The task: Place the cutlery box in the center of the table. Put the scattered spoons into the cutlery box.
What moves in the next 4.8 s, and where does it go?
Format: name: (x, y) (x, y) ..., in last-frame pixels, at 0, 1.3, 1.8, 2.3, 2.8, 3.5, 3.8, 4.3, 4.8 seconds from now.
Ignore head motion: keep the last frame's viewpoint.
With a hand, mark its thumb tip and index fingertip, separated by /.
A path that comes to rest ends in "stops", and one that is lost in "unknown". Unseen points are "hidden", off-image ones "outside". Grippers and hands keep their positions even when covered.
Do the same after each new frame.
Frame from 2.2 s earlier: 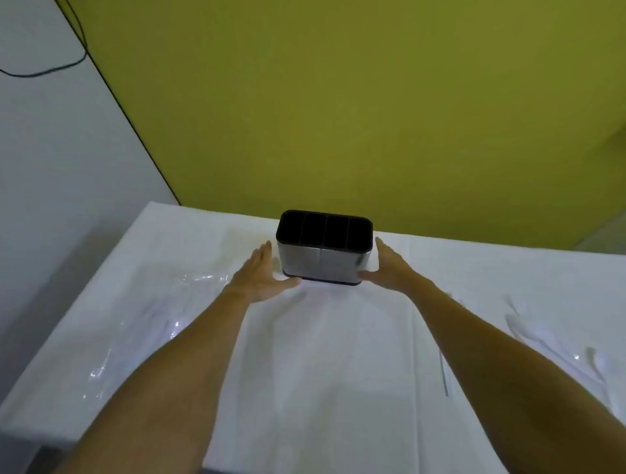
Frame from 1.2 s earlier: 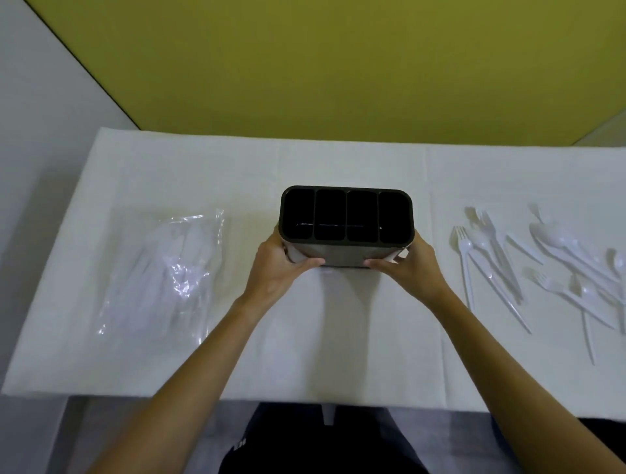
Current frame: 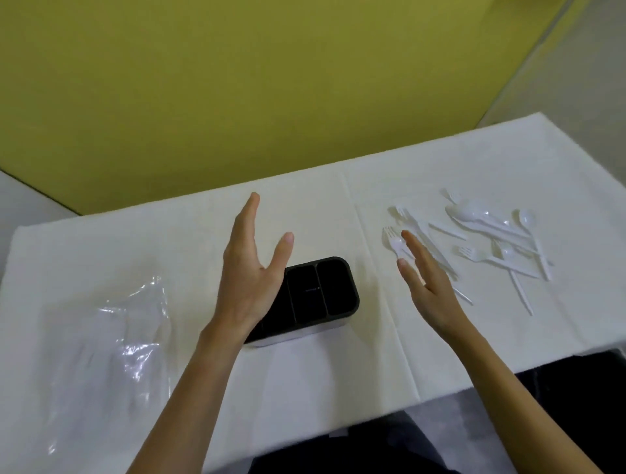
bunch of white plastic spoons: (479, 219) (479, 219) (535, 223) (534, 215) (483, 207) (430, 234) (472, 237) (482, 246) (483, 249)
left hand: (288, 233)/(258, 193) (410, 231)/(398, 223) (395, 214)/(396, 222) (411, 200)/(404, 201) (393, 180)/(388, 175) (432, 209)/(431, 206) (472, 208)/(465, 201) (477, 212)/(471, 210) (479, 211)/(466, 205)
right hand: (400, 260)/(403, 232) (520, 213)/(515, 219) (527, 233)/(535, 239) (539, 224)/(543, 227) (481, 216)/(492, 217) (490, 208)/(493, 219) (495, 222)/(499, 245) (496, 233)/(475, 244) (490, 249)/(475, 248)

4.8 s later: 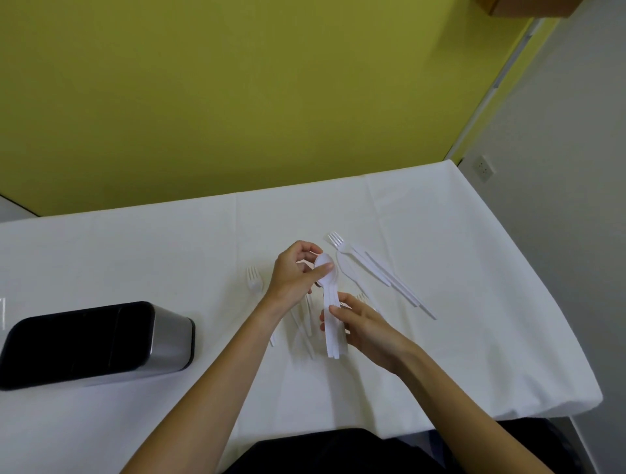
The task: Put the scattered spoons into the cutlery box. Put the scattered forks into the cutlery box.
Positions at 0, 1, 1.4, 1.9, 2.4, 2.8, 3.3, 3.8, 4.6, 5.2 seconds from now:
bunch of white plastic spoons: (331, 303) (305, 282) (180, 281) (36, 325) (21, 357) (32, 335) (29, 334) stops
bunch of white plastic forks: (361, 326) (361, 326) (361, 326) (361, 326) (361, 326) (361, 326) (361, 326) (361, 326) (363, 309) (370, 314)
left hand: (331, 263)/(322, 254) (268, 240)/(271, 230) (25, 272)/(50, 264) outside/(40, 315) outside/(48, 322) outside/(37, 326) outside (236, 273)/(247, 263) (257, 277)/(244, 264) (301, 272)/(291, 277)
right hand: (329, 305)/(319, 301) (297, 287)/(304, 302) (159, 287)/(157, 284) outside/(19, 328) outside/(2, 381) (16, 337)/(26, 309) (127, 319)/(123, 294) (330, 346)/(328, 331) (370, 316)/(369, 318) (379, 326)/(386, 334)

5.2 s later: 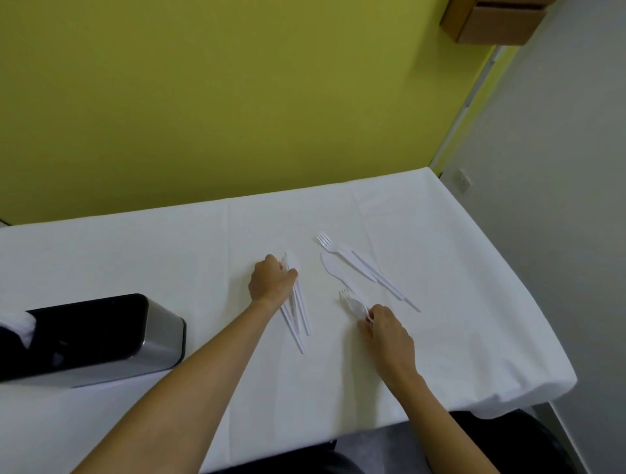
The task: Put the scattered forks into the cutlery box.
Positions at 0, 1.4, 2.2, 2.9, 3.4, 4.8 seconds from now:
bunch of white plastic forks: (358, 308) (342, 278) (324, 296) (305, 310) (311, 313) (294, 318)
left hand: (291, 270)/(281, 275) (293, 263)/(292, 264) (271, 260)/(276, 266) (285, 259)/(291, 260) (292, 269)/(301, 266) (292, 288)/(294, 280)
right hand: (366, 318)/(373, 326) (339, 284)/(334, 304) (311, 299)/(312, 313) (298, 302)/(282, 314) (305, 305)/(290, 320) (281, 317)/(276, 339)

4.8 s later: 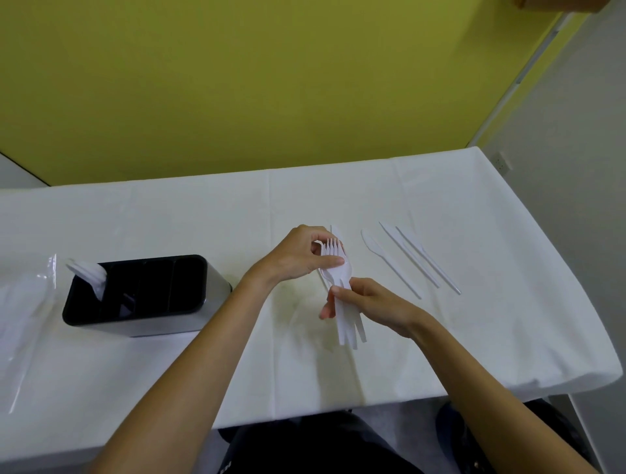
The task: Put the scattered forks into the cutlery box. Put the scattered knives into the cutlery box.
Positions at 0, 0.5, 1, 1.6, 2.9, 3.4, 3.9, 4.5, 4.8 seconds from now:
bunch of white plastic forks: (341, 289) (230, 228) (125, 230) (118, 286) (119, 278) stops
bunch of white plastic knives: (412, 256) (412, 256) (412, 256) (412, 256) (412, 256) (411, 251) (379, 257) (422, 265) (422, 277)
left hand: (341, 260)/(343, 252) (206, 177)/(205, 157) (31, 230)/(72, 233) (58, 259)/(101, 262) (284, 203)/(294, 214) (329, 259)/(308, 251) (320, 254)/(311, 245) (339, 245)/(325, 234) (335, 246)/(323, 243)
right hand: (331, 287)/(324, 308) (212, 228)/(214, 249) (95, 232)/(110, 244) (106, 285)/(116, 266) (361, 285)/(356, 275) (422, 266)/(436, 265) (395, 271)/(392, 260) (447, 288)/(435, 285) (430, 294)/(433, 298)

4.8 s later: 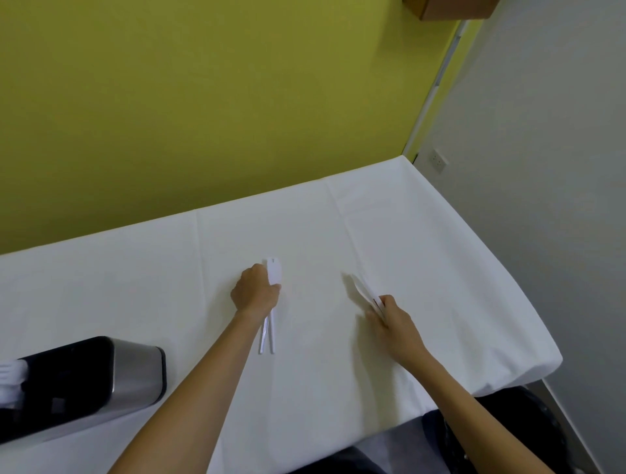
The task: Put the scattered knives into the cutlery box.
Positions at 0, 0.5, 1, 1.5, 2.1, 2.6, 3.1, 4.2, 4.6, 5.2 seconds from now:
black and steel cutlery box: (80, 387) (80, 387) (80, 387) (80, 387) (80, 387) (80, 387) (80, 387) (52, 401) (52, 355) (35, 306)
bunch of white plastic knives: (370, 296) (364, 305) (316, 317) (308, 321) (234, 305) (84, 281) (77, 350) (26, 264) stops
left hand: (275, 282)/(263, 280) (303, 280)/(299, 279) (308, 288)/(298, 279) (298, 285)/(294, 281) (222, 267)/(222, 249) outside outside outside outside/(6, 335) outside/(1, 286)
right hand: (377, 316)/(381, 318) (358, 302)/(352, 312) (313, 312)/(302, 316) (292, 331)/(301, 339) (205, 324)/(231, 335) (15, 310)/(51, 326) (17, 403)/(48, 374) (88, 348)/(114, 310) (112, 314)/(92, 307) (101, 257)/(79, 257)

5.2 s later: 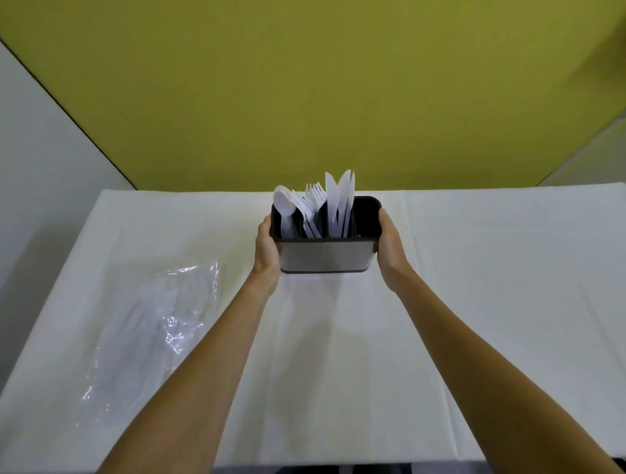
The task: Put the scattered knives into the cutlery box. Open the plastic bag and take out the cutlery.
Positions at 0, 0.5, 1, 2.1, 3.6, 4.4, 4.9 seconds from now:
clear plastic bag of cutlery: (149, 337) (149, 337) (173, 341) (263, 357) (285, 364) (287, 358) (282, 357)
left hand: (272, 218)/(296, 216) (163, 291)/(169, 274) (115, 357)/(101, 348) (264, 344)/(258, 352) (365, 321)/(358, 345) (249, 345)/(237, 311) (246, 346)/(229, 314)
right hand: (382, 211)/(356, 207) (321, 301)/(317, 291) (195, 323)/(217, 306) (340, 320)/(340, 315) (425, 338)/(439, 333) (348, 346)/(333, 341) (298, 353)/(299, 364)

